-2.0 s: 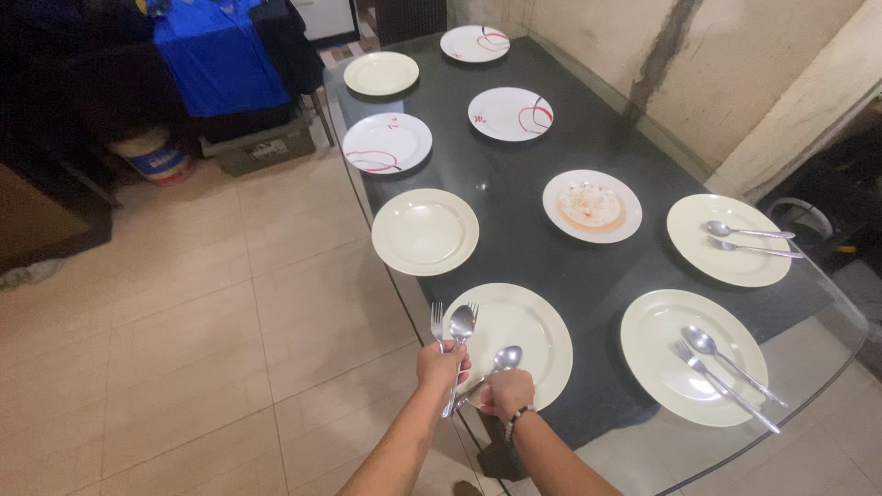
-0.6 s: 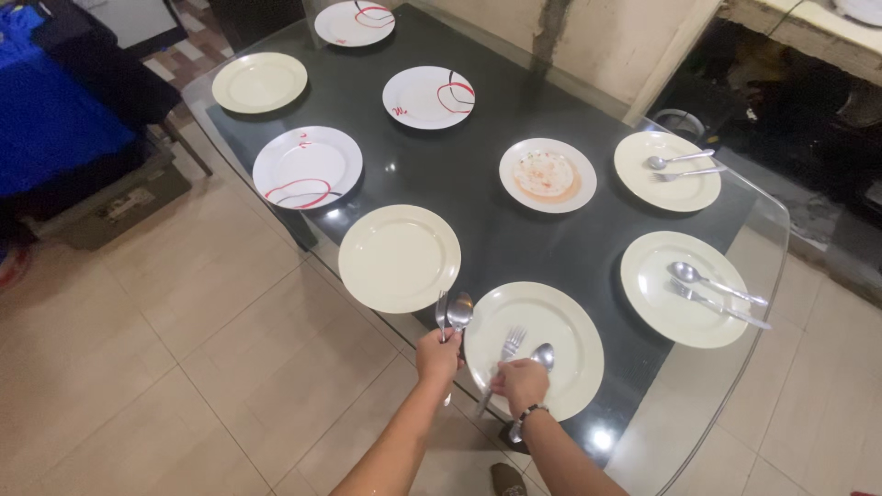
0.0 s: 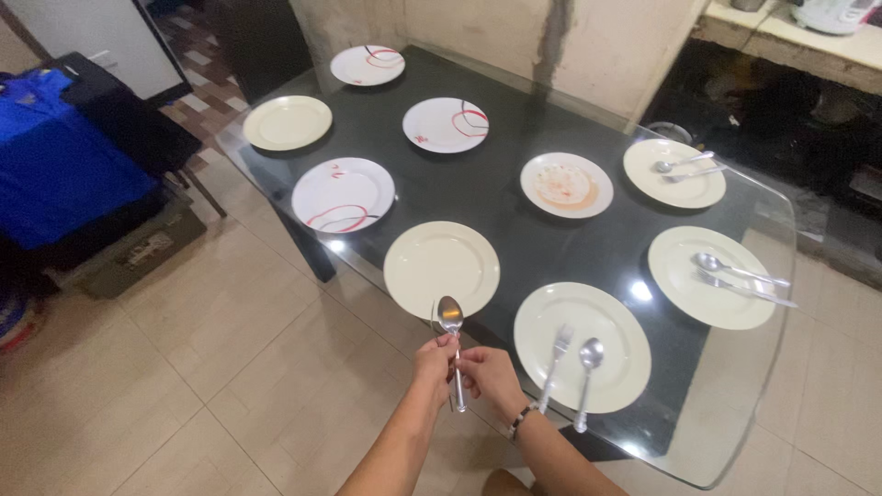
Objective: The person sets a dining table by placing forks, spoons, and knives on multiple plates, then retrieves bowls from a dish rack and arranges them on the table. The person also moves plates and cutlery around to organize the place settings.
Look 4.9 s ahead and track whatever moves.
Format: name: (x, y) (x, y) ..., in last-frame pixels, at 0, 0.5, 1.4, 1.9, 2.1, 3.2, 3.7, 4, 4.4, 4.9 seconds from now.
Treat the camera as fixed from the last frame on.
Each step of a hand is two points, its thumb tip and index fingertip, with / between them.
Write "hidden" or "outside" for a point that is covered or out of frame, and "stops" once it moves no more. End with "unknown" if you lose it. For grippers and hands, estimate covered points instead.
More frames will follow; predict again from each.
metal spoon: (453, 347) (436, 312) (430, 299) (413, 306) (410, 304) (410, 304) (410, 304) hidden hidden hidden
metal fork: (438, 339) (375, 333) (406, 287) (392, 294) (392, 294) (392, 294) (392, 294) hidden hidden hidden
left hand: (454, 340)/(456, 339) (384, 340)/(385, 343) (412, 306)/(406, 305) (401, 313)/(397, 311) (400, 315)/(396, 313) (661, 433)/(649, 393) (691, 383)/(669, 350) (769, 331)/(748, 301) (793, 283)/(770, 258) (839, 213)/(815, 195)
right hand: (459, 362)/(456, 366) (434, 324)/(435, 322) (427, 315)/(431, 329) (416, 320)/(421, 332) (421, 326)/(426, 332) outside (806, 448)/(796, 443) (843, 359)/(833, 356) (870, 295)/(859, 296) outside

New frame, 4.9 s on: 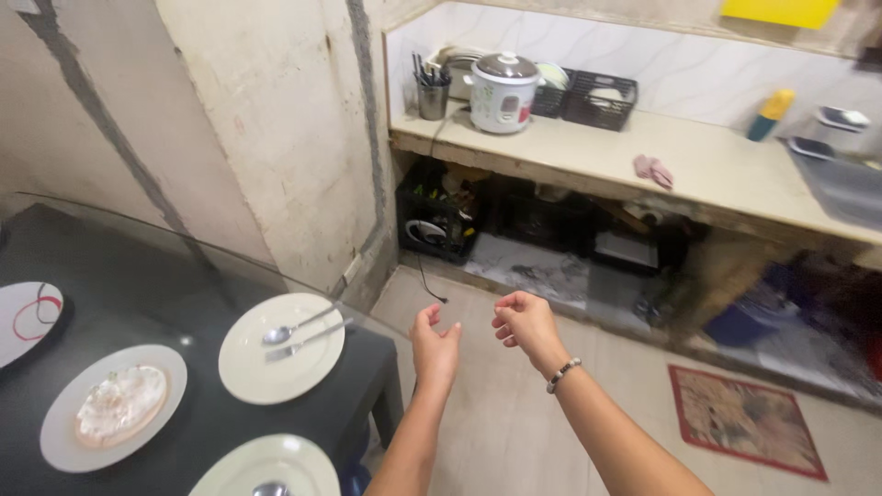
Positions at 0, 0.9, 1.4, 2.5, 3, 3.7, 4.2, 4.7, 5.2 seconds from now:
bunch of metal spoons and forks: hidden hidden hidden hidden hidden (427, 58) (414, 72) (416, 62) (416, 62)
left hand: (457, 326)/(435, 307) (467, 156)/(450, 146) (456, 109)/(442, 104) (426, 69)/(423, 67) (417, 61)/(414, 60) (426, 49)/(435, 57) (419, 67)/(418, 67) stops
right hand: (499, 309)/(497, 309) (486, 153)/(486, 154) (480, 108)/(480, 106) (447, 76)/(444, 68) (441, 65)/(437, 63) (443, 13)/(442, 12) (440, 57)/(440, 59) (440, 74)/(440, 76) (434, 42)/(436, 41)

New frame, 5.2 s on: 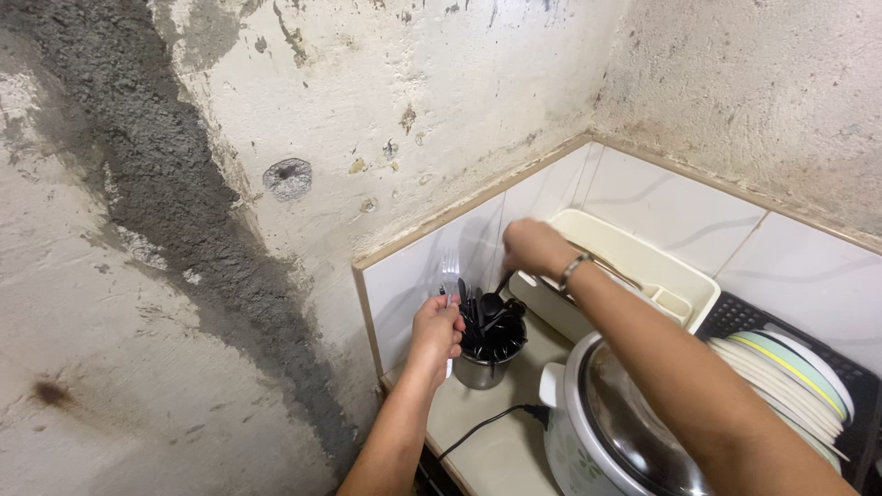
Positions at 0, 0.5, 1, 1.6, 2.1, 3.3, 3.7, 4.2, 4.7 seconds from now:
bunch of metal spoons and forks: (449, 303) (461, 288) (456, 292) (453, 298) (469, 299) (434, 301) (435, 302) (457, 296) (450, 308)
left hand: (455, 306)/(459, 300) (469, 286)/(473, 285) (463, 303)/(464, 297) (464, 302)/(469, 303) (478, 300)/(484, 300) (444, 312)/(445, 303) (449, 307)/(450, 305) (469, 299)/(471, 297) (466, 312)/(466, 303)
right hand: (508, 265)/(514, 261) (529, 268)/(531, 274) (513, 307)/(519, 302) (520, 256)/(528, 263) (553, 252)/(556, 261) (477, 295)/(476, 286) (492, 272)/(497, 271) (506, 271)/(508, 265) (489, 373)/(500, 363)

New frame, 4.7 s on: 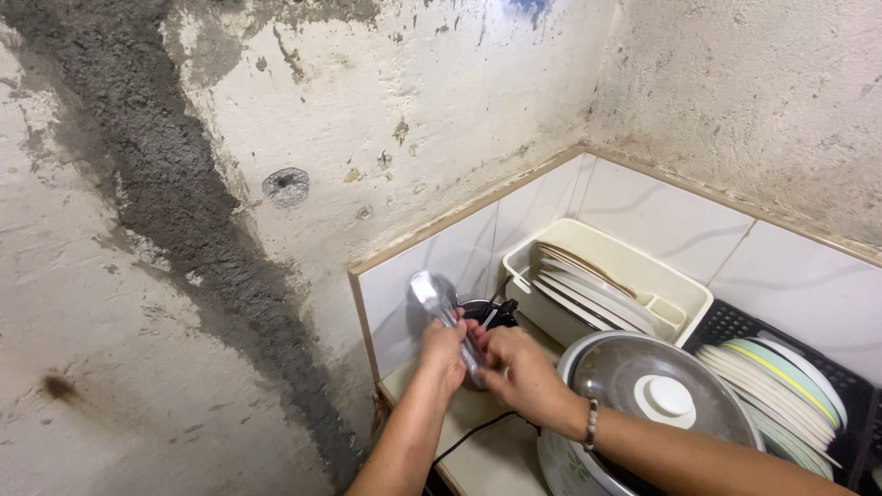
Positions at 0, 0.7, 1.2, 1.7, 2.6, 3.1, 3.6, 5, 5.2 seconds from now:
bunch of metal spoons and forks: (445, 316) (434, 299) (437, 298) (441, 301) (440, 296) (431, 299) (435, 301) (425, 308) (423, 308)
left hand: (462, 320)/(462, 311) (444, 316)/(447, 304) (446, 314)/(451, 302) (459, 311)/(457, 296) (451, 312)/(453, 311) (443, 314)/(443, 312) (445, 314)/(446, 312) (433, 332)/(432, 329) (431, 337)/(431, 332)
right hand: (481, 378)/(492, 369) (517, 318)/(523, 313) (508, 297)/(504, 294) (562, 250)/(563, 253) (466, 349)/(470, 353) (524, 337)/(527, 327) (531, 275)/(530, 273) (484, 287)/(478, 280) (476, 291)/(469, 287)

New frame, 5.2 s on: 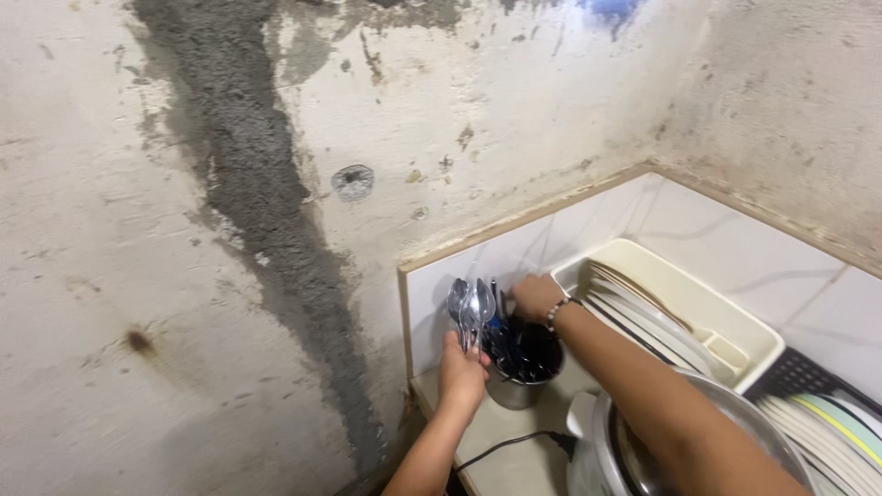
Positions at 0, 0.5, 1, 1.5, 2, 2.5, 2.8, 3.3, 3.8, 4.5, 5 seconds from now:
bunch of metal spoons and forks: (470, 317) (475, 321) (478, 311) (484, 320) (483, 323) (377, 376) outside outside hidden hidden hidden
metal spoon: hidden (533, 316) (559, 279) (541, 298) (500, 320) (402, 368) (262, 488) outside hidden hidden hidden
left hand: (475, 347)/(475, 342) (481, 347)/(483, 342) (492, 331)/(491, 328) (506, 338)/(495, 331) (501, 346)/(486, 338) (399, 411)/(392, 399) outside outside unknown
right hand: (524, 307)/(517, 302) (540, 300)/(538, 297) (599, 276)/(602, 278) (583, 331)/(581, 329) (520, 373)/(519, 376) (409, 443)/(411, 445) outside outside unknown

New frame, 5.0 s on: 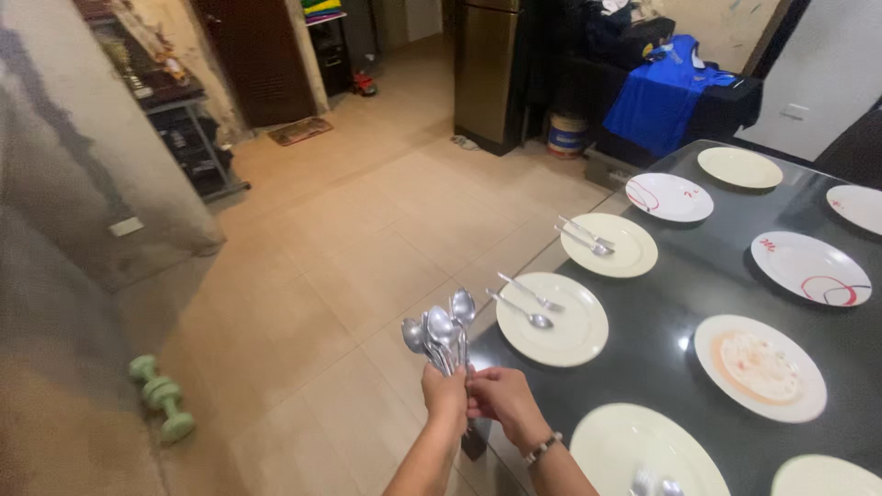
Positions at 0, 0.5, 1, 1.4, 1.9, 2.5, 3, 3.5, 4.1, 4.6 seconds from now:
bunch of metal spoons and forks: (440, 347) (469, 284) (528, 241) (556, 221) (593, 203) (641, 200) (647, 201) (653, 214) (655, 230) (653, 226)
metal spoon: (463, 338) (491, 281) (551, 254) (591, 240) (628, 237) (653, 240) (656, 250) (649, 240) (646, 229) (643, 221)
left hand: (461, 368)/(454, 365) (477, 308)/(475, 303) (532, 263)/(534, 258) (552, 239)/(552, 239) (583, 217)/(585, 215) (626, 210)/(627, 209) (629, 209)/(632, 207) (635, 219)/(639, 219) (637, 227)/(639, 228) (633, 225)/(635, 227)
right hand: (468, 381)/(467, 386) (482, 299)/(481, 307) (541, 258)/(539, 266) (575, 243)/(570, 248) (607, 242)/(610, 243) (638, 239)/(655, 243) (643, 248)/(660, 254) (635, 236)/(647, 243) (632, 222)/(643, 233) (636, 213)/(636, 223)

